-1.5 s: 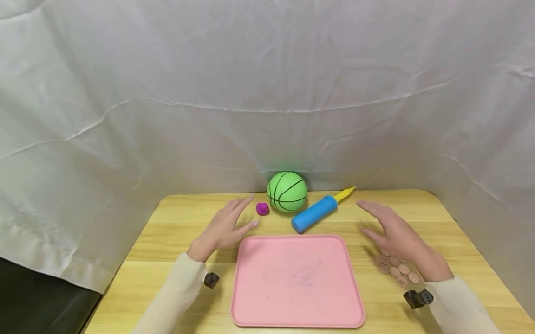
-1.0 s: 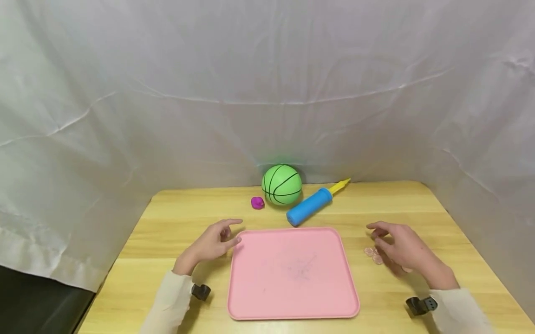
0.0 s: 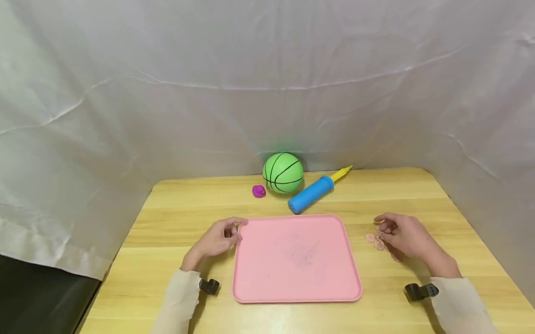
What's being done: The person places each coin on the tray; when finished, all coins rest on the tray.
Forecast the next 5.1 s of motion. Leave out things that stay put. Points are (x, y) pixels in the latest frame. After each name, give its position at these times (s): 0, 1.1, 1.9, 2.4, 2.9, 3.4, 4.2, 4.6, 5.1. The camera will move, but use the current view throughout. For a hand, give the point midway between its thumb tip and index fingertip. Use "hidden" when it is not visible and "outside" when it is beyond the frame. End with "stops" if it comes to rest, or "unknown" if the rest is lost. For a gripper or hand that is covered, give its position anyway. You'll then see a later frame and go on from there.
pale pink coin: hidden (378, 226) hidden hidden (289, 227) (275, 238) stops
right hand: (377, 229) (376, 224) (349, 217) (318, 214) (291, 225) (278, 234) (281, 224) (294, 225) (323, 220)

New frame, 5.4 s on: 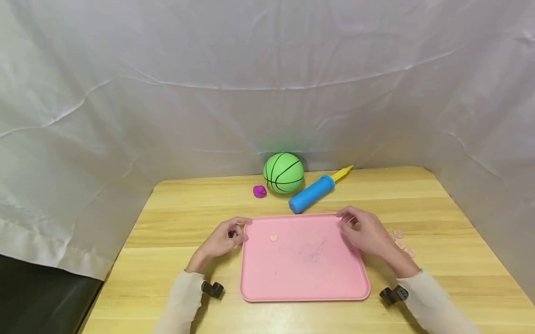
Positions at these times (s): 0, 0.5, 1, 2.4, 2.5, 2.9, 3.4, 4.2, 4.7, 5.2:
pale pink coin: (371, 237) (371, 237) (371, 237) (371, 238) (370, 238) hidden hidden (291, 234) (285, 235) (284, 236)
right hand: (341, 220) (360, 225) (368, 236) (369, 238) (369, 238) (357, 232) (332, 231) (292, 234) (285, 233) (284, 233)

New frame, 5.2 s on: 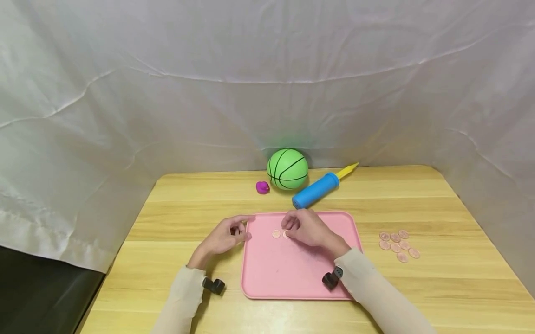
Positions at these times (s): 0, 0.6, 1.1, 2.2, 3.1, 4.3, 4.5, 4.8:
pale pink coin: (403, 234) (403, 234) (403, 234) hidden (402, 234) (390, 229) (384, 225) (370, 223)
right hand: (287, 230) (298, 228) (319, 228) (391, 224) (401, 231) (389, 228) (383, 224) (370, 222)

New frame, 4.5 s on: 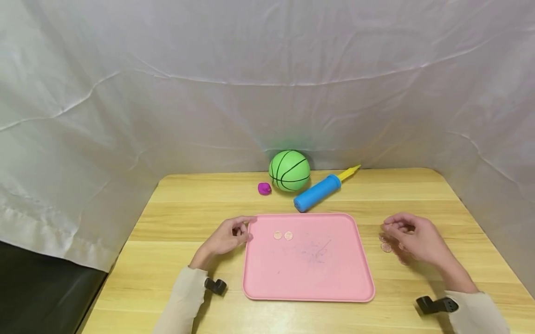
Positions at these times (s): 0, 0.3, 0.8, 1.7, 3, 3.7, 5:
pale pink coin: (385, 227) (372, 225) (347, 227) (306, 231) (299, 235) stops
right hand: (385, 226) (372, 224) (341, 222) (307, 229) (314, 223) (344, 222) (391, 235)

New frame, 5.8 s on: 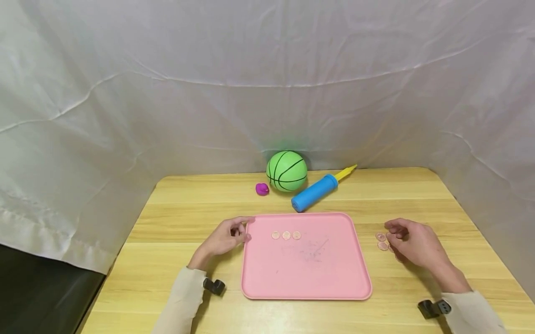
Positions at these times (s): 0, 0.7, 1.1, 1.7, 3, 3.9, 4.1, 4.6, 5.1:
pale pink coin: hidden (390, 233) (389, 231) (364, 227) (307, 234) stops
right hand: (387, 232) (387, 231) (386, 232) (362, 226) (308, 232) (317, 223) (321, 221) (336, 222) (355, 222)

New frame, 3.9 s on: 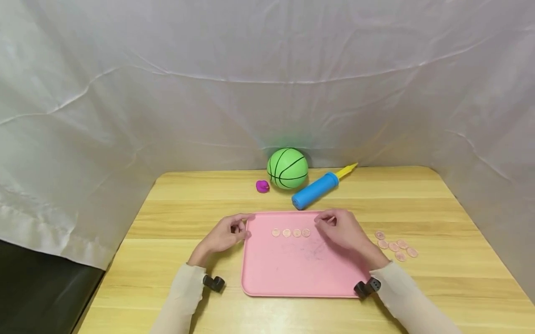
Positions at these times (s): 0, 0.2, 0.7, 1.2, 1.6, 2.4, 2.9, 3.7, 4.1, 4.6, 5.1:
pale pink coin: (380, 235) (380, 235) (380, 235) (380, 235) (380, 235) (380, 235) (379, 233) (376, 229) (360, 228) (345, 226) (329, 225)
right hand: (318, 221) (321, 219) (336, 220) (356, 220) (371, 224) (379, 229) (377, 231) (375, 226) (360, 224) (344, 223) (328, 222)

